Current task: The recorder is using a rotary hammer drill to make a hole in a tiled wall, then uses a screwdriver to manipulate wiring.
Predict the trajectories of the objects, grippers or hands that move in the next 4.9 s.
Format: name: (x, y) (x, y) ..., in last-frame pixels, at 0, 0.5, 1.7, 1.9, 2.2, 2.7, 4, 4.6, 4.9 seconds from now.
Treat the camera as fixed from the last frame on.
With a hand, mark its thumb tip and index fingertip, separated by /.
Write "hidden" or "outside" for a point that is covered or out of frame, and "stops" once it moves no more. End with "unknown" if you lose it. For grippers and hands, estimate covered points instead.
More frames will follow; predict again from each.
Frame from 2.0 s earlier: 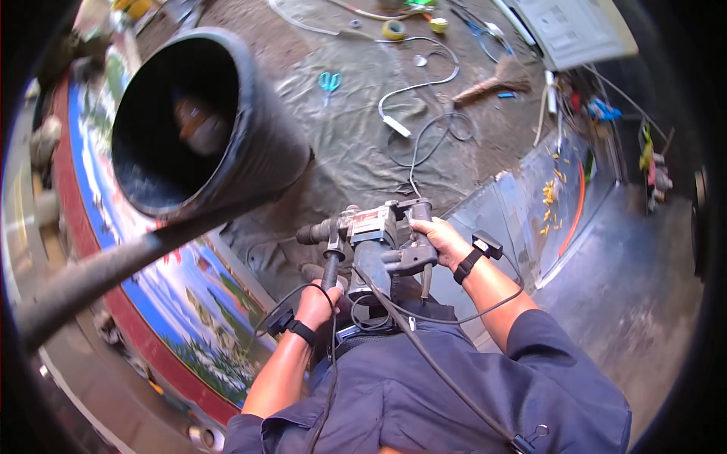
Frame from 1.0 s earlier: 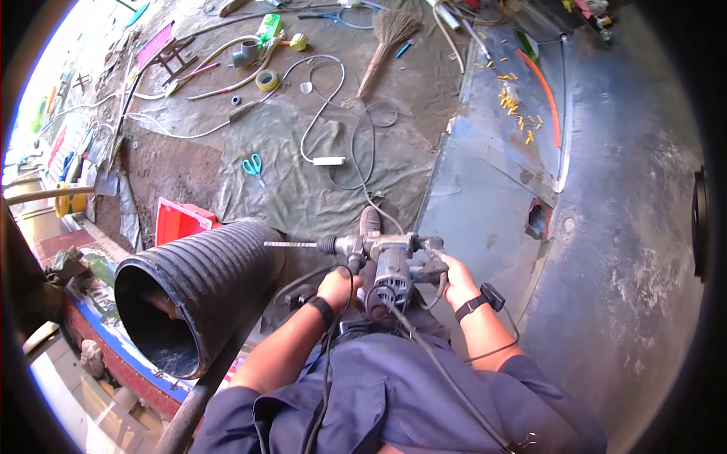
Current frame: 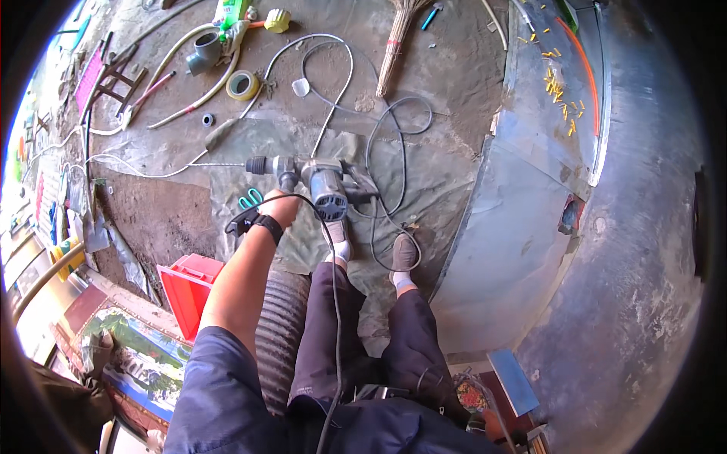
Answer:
gray rotary hammer drill: (320, 182) (284, 163) (283, 165) (285, 166) (283, 156) (280, 100) stops
left hand: (262, 208)/(260, 212) (261, 174)/(258, 187) (254, 192)/(252, 191) (254, 194)/(253, 193) (245, 161)/(243, 159) (264, 228)/(260, 219) (368, 186)/(365, 177) (565, 29)/(555, 21) (607, 76)/(599, 72)
right hand: (477, 407)/(473, 410) (473, 429)/(472, 421) (462, 413)/(463, 409) (464, 413)/(465, 409) (464, 411)/(465, 401) (435, 395)/(434, 388) (518, 346)/(509, 341) (537, 302)/(527, 298) (562, 277)/(550, 273)

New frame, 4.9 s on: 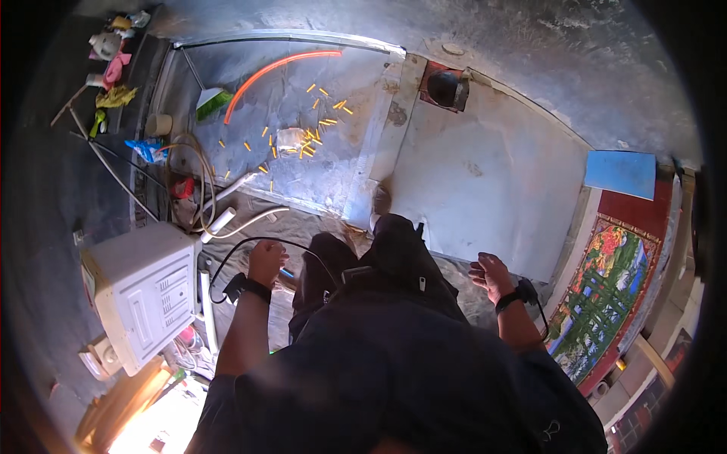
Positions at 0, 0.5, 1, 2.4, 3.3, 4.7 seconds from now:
left hand: (280, 246)/(281, 245) (279, 166)/(277, 171) (318, 128)/(315, 128) (333, 124)/(339, 120) (303, 122)/(300, 119) (563, 209)/(562, 203)
right hand: (480, 257)/(477, 255) (473, 270)/(471, 269) (343, 377)/(349, 370) unknown

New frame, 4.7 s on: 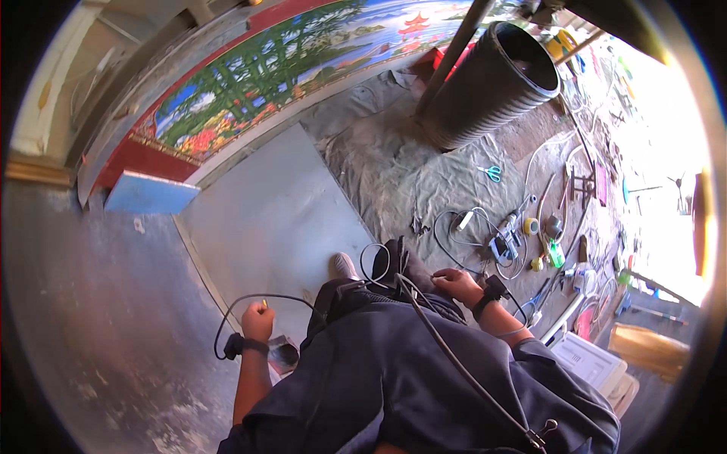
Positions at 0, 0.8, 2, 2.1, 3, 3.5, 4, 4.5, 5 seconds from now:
yellow plastic wall plug: (265, 304) (316, 147) (383, 66) (382, 69) (398, 69) (408, 72) stops
left hand: (269, 312)/(266, 314) (318, 155)/(313, 154) (384, 67)/(385, 68) (383, 69)/(386, 71) (377, 71)/(378, 73) (376, 84)/(376, 84) unknown
right hand: (438, 281)/(438, 280) (454, 184)/(453, 189) (395, 79)/(391, 85) (392, 73)/(386, 78) (397, 73)/(397, 74) (409, 74)/(408, 75) (407, 72)/(406, 74) stops

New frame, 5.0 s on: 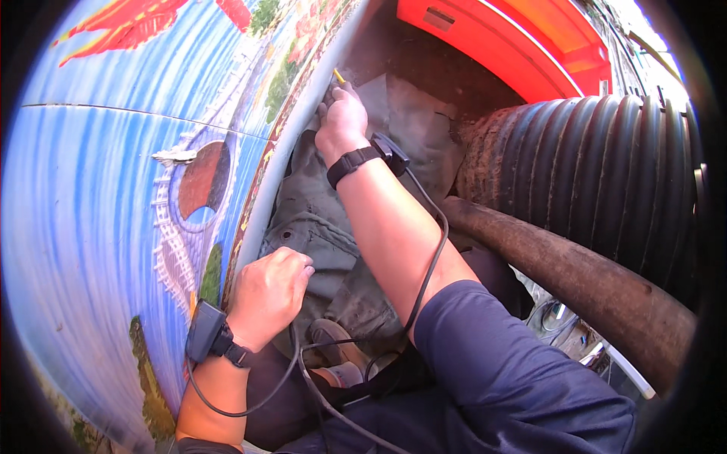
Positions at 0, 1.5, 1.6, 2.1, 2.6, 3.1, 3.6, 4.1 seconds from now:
left hand: (308, 271)/(306, 266) (304, 241)/(305, 238) (305, 237)/(305, 233) (242, 298)/(233, 292) unknown
right hand: (336, 88)/(341, 77) (306, 120)/(302, 126) (296, 124)/(295, 133) unknown

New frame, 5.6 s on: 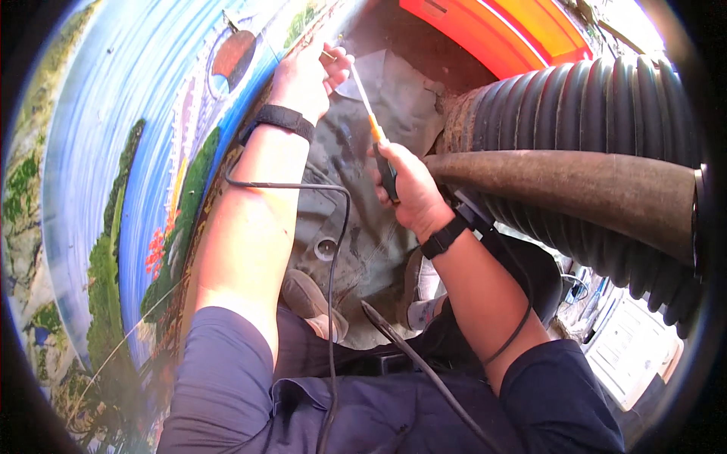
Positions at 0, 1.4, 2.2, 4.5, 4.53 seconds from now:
green and yellow screwdriver: (376, 133) (362, 140) (349, 140) (327, 162) (328, 162)
metal screw: (332, 56) (332, 65) (328, 54) (333, 75) (333, 75)
gray-green tarp: (358, 216) (358, 216) (358, 216) (355, 155) (356, 156)
left hand: (317, 40)/(328, 46) (326, 49)/(335, 57) (331, 56)/(341, 63) (337, 83)/(343, 93) (336, 84)/(342, 93)
right hand: (384, 144)/(375, 156) (365, 150)/(359, 154) (364, 142)/(347, 155) (355, 30)/(351, 31) (353, 32)/(350, 33)

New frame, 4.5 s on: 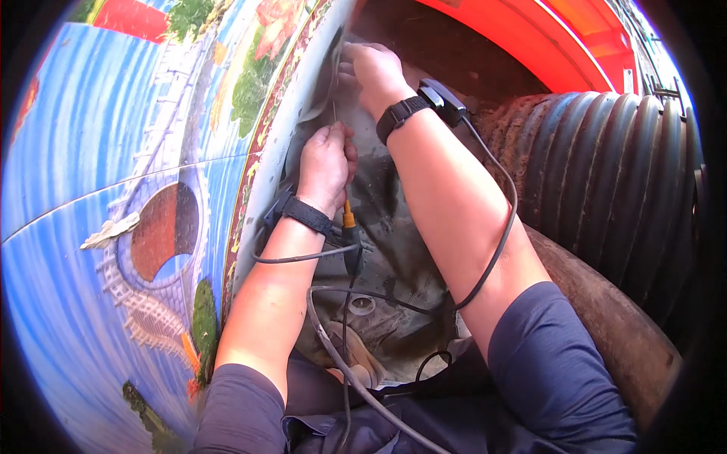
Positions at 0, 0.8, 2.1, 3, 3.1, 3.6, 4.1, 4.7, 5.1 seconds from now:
green and yellow screwdriver: (349, 218) (375, 170) (391, 161) (384, 156) (383, 153) stops
metal screw: (334, 112) (333, 71) (336, 69) stops
gray-green tarp: (381, 227) (376, 235) (390, 239) (395, 252) stops
left hand: (341, 124)/(351, 135) (340, 78)/(359, 84) (345, 77)/(362, 82) (345, 74)/(355, 77) (345, 71)/(356, 75) stops
right hand: (348, 44)/(344, 45) (345, 52)/(339, 34) (347, 53)/(335, 46) (386, 146)/(380, 171) (388, 155)/(382, 174) (390, 159)/(384, 176) (391, 158)/(383, 173) stops

